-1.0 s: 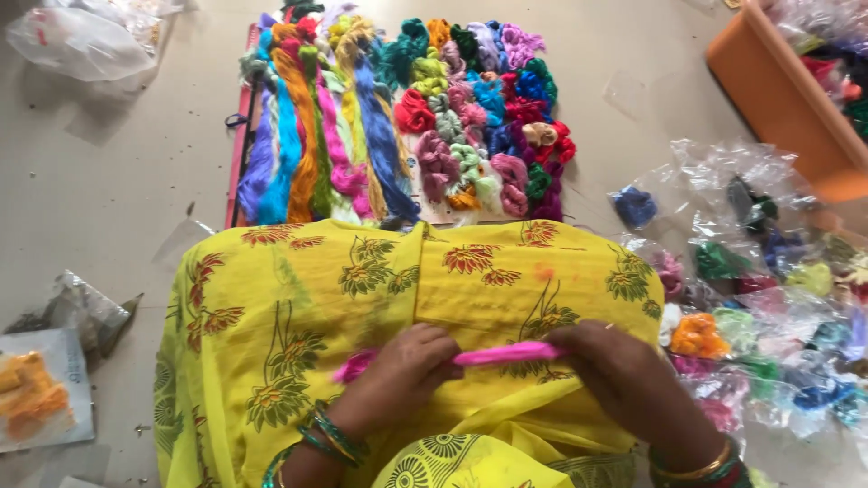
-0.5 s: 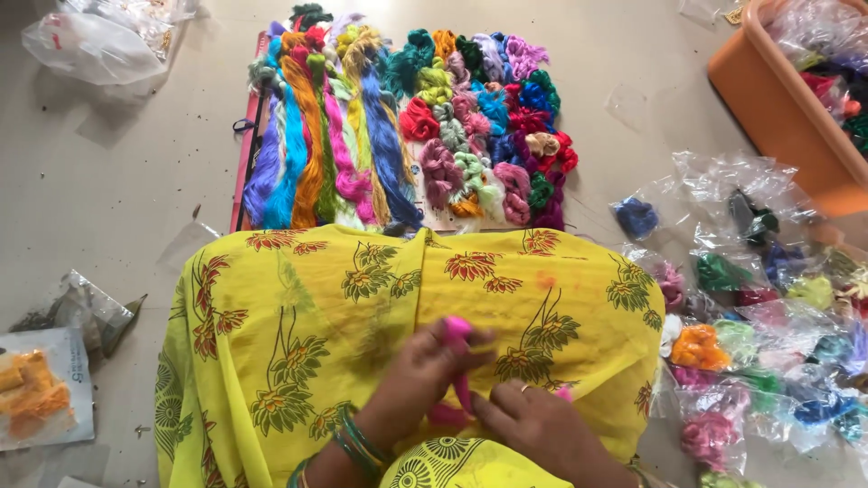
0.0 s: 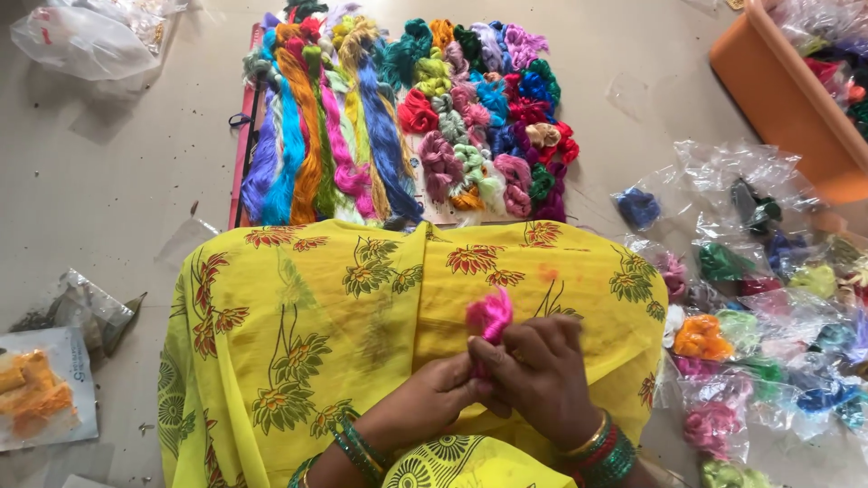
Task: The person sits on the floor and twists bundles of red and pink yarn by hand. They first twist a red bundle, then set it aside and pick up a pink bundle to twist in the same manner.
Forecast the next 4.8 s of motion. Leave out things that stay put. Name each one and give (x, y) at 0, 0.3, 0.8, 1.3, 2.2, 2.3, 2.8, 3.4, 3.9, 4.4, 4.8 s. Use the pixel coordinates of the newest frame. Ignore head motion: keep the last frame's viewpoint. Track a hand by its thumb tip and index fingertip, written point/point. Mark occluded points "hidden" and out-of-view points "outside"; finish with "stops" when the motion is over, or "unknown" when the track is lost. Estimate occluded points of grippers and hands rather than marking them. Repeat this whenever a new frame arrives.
bright pink yarn bundle: (488, 325) (470, 320) (474, 332) (473, 337) (463, 338) (459, 346) (456, 346) (457, 357) (462, 354) (459, 350) (464, 345)
left hand: (492, 384)/(508, 376) (477, 368)/(499, 372) (478, 378)/(477, 361) (474, 373)/(469, 342) (455, 350)/(459, 332) (456, 348)/(464, 337) (459, 343)/(464, 339) (458, 367)/(463, 347) (457, 360)/(454, 340) (455, 355)/(445, 339) (464, 358)/(463, 333)
right hand: (485, 377)/(473, 340) (485, 370)/(458, 344) (481, 386)/(466, 349) (490, 369)/(486, 347) (485, 362)/(487, 347) (483, 363)/(481, 352) (469, 373)/(476, 342) (471, 374)/(478, 355) (481, 356)/(480, 337) (494, 343)/(491, 316) (473, 362)/(469, 340)

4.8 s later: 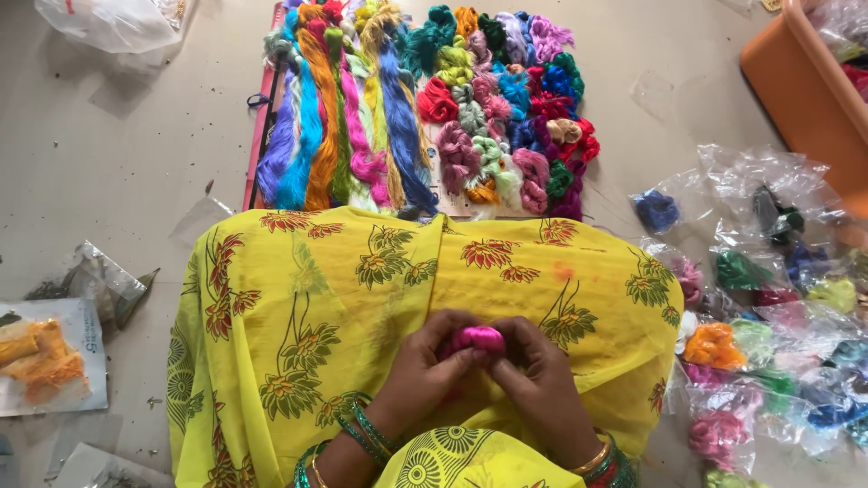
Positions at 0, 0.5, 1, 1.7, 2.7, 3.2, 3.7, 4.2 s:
bright pink yarn bundle: (479, 340) (473, 346) (483, 359) (483, 349) (453, 192) (457, 156) (452, 154) (446, 146)
left hand: (479, 353)/(479, 328) (472, 339)/(474, 338) (478, 354)/(477, 340) (471, 346)/(474, 338) (366, 252)/(343, 225) (331, 237)/(311, 221) stops
right hand: (487, 358)/(484, 335) (497, 349)/(502, 325) (501, 357)/(492, 337) (504, 358)/(504, 334) (464, 203)/(455, 192) (456, 185)/(455, 158) (436, 191)/(446, 168) (425, 179)/(440, 151)

